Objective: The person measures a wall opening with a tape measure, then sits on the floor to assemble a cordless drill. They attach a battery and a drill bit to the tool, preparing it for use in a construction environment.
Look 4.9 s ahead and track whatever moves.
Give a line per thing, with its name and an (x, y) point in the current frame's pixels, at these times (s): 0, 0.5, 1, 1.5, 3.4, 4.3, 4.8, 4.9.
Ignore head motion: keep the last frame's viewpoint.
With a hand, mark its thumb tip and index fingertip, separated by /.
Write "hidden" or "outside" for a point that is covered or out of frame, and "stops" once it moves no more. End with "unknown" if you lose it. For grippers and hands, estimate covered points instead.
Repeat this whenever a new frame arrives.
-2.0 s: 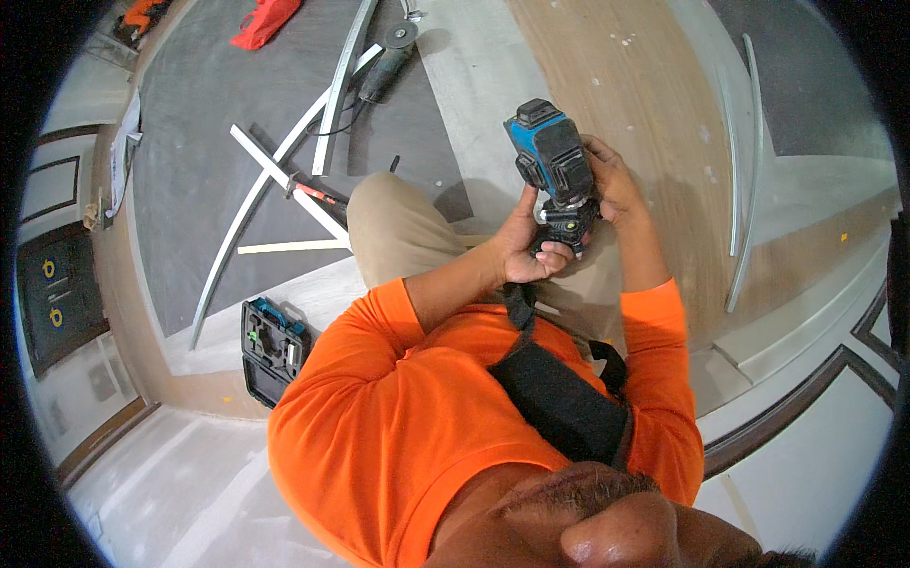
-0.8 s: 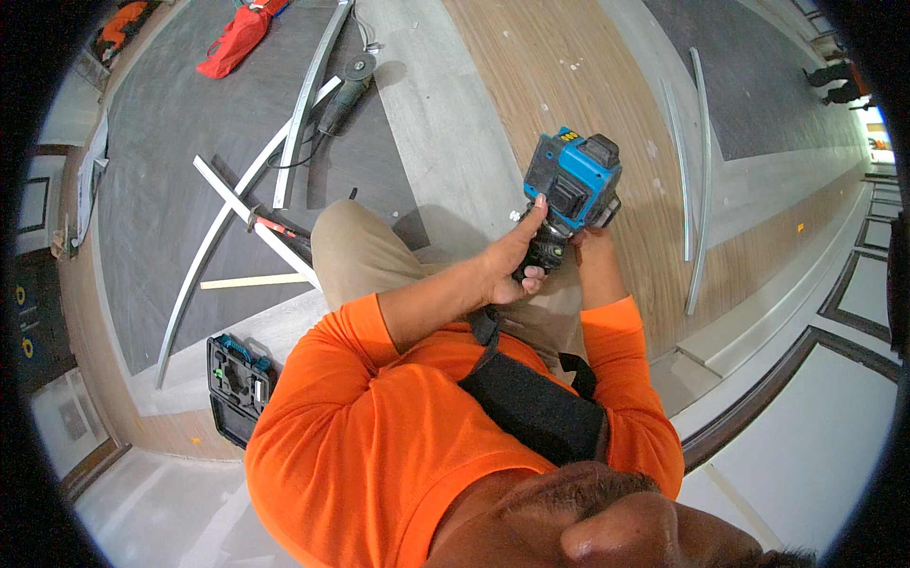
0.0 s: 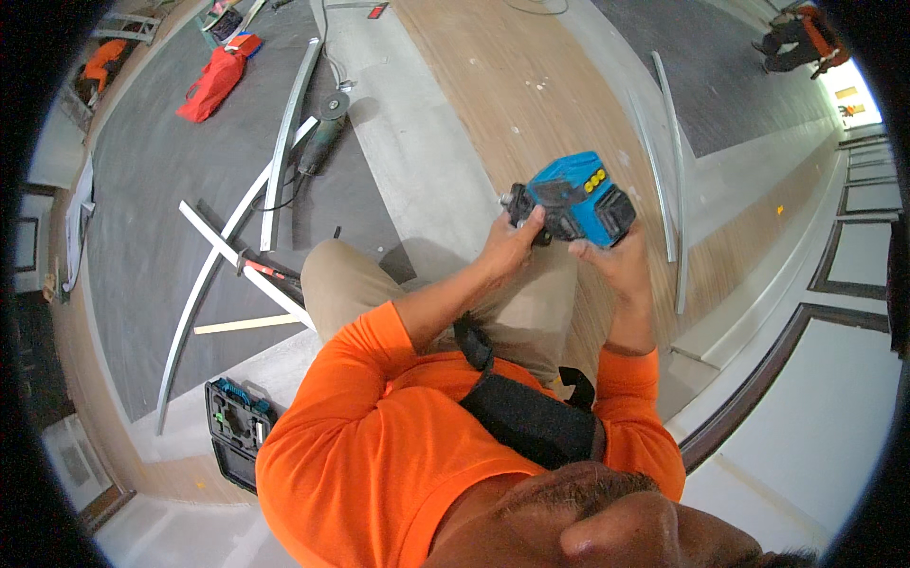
blue and black laser level: (574, 202) (611, 168) (599, 202) stops
small black remote-like device: hidden hidden (510, 227) (516, 225) (503, 253) (499, 230) (514, 231) (512, 241)
left hand: (543, 205)/(539, 219) (578, 165)/(575, 183) (505, 205)/(526, 203) (516, 205)/(518, 195) (509, 253)/(512, 258) (496, 224)/(498, 221) (514, 235)/(520, 224) (511, 243)/(516, 236)
right hand: (573, 247)/(593, 192) (613, 176)/(625, 168) (595, 206)/(609, 202) (596, 211)/(609, 205) (620, 224)/(643, 221) (631, 215)/(645, 212) (636, 228)/(645, 221) (634, 226)/(647, 218)

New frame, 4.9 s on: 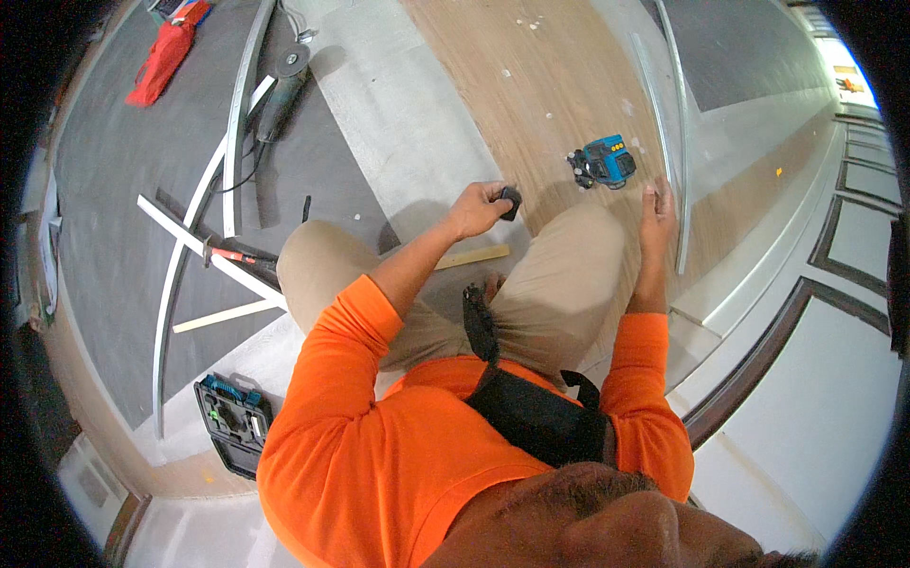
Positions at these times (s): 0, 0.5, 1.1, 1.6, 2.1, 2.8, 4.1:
small black remote-like device: (509, 202) (505, 240) (514, 228) (529, 220) (523, 215) (502, 215) (465, 206)
left hand: (508, 205)/(514, 195) (511, 238)/(511, 242) (519, 229)/(522, 233) (527, 225)/(536, 222) (523, 219)/(528, 222) (502, 222)/(510, 212) (461, 209)/(469, 194)
right hand: (647, 188)/(659, 178) (650, 211)/(661, 202) (651, 197)/(659, 190) (651, 193)/(658, 185) (640, 181)/(660, 172) (608, 158)/(632, 132) (372, 319)/(375, 294)

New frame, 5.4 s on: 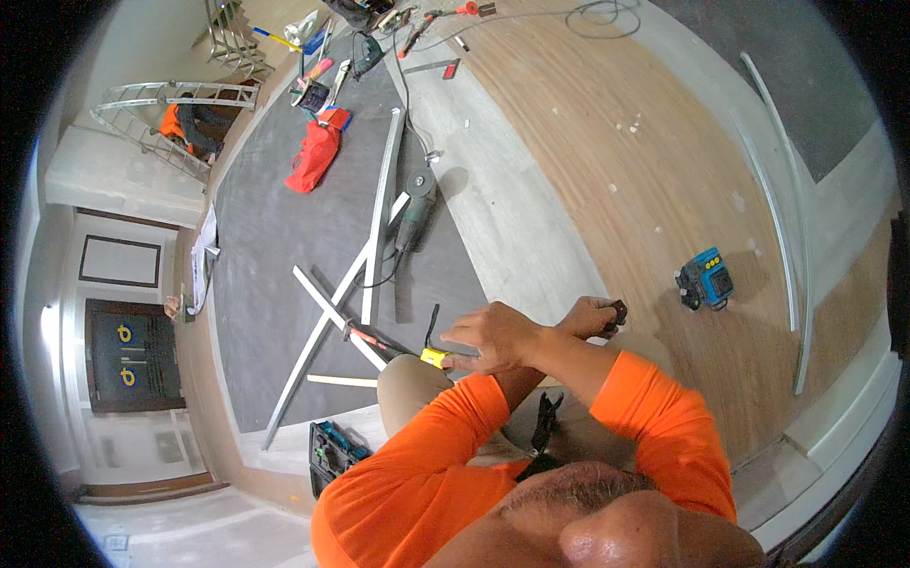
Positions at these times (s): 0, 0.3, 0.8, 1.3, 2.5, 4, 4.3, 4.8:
small black remote-like device: (616, 315) (626, 316) (612, 311) (613, 283) (592, 221) (597, 304) (597, 298) (627, 254)
left hand: (617, 314)/(623, 317) (623, 329)/(619, 325) (614, 309)/(619, 313) (608, 284)/(621, 278) (588, 218)/(600, 219) (596, 303)/(604, 298) (594, 300)/(604, 292) (624, 258)/(628, 253)
right hand: (450, 368)/(451, 340) (454, 365)/(453, 336) (449, 364)/(448, 336) (450, 382)/(451, 352) (448, 367)/(442, 329) (495, 385)/(499, 355) (491, 376)/(497, 342) (555, 370)/(566, 343)

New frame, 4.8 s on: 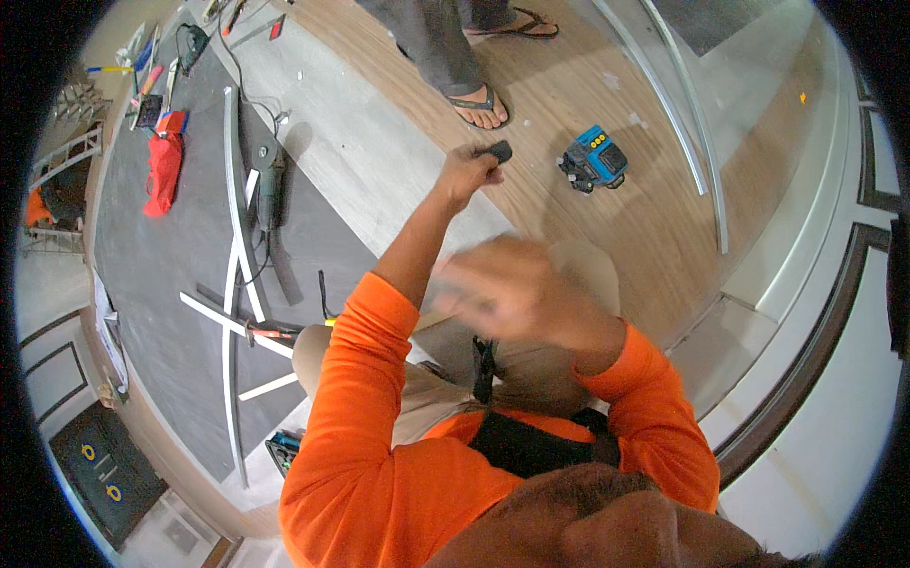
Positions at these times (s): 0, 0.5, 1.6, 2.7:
small black remote-like device: (496, 153) (467, 236) (414, 260) (414, 260)
left hand: (494, 159)/(498, 152) (465, 240)/(468, 239) (326, 458)/(332, 461) (269, 459)/(265, 468)
right hand: (449, 305)/(449, 271) (596, 197)/(605, 182) (422, 205)/(412, 187) (424, 169)/(420, 144)

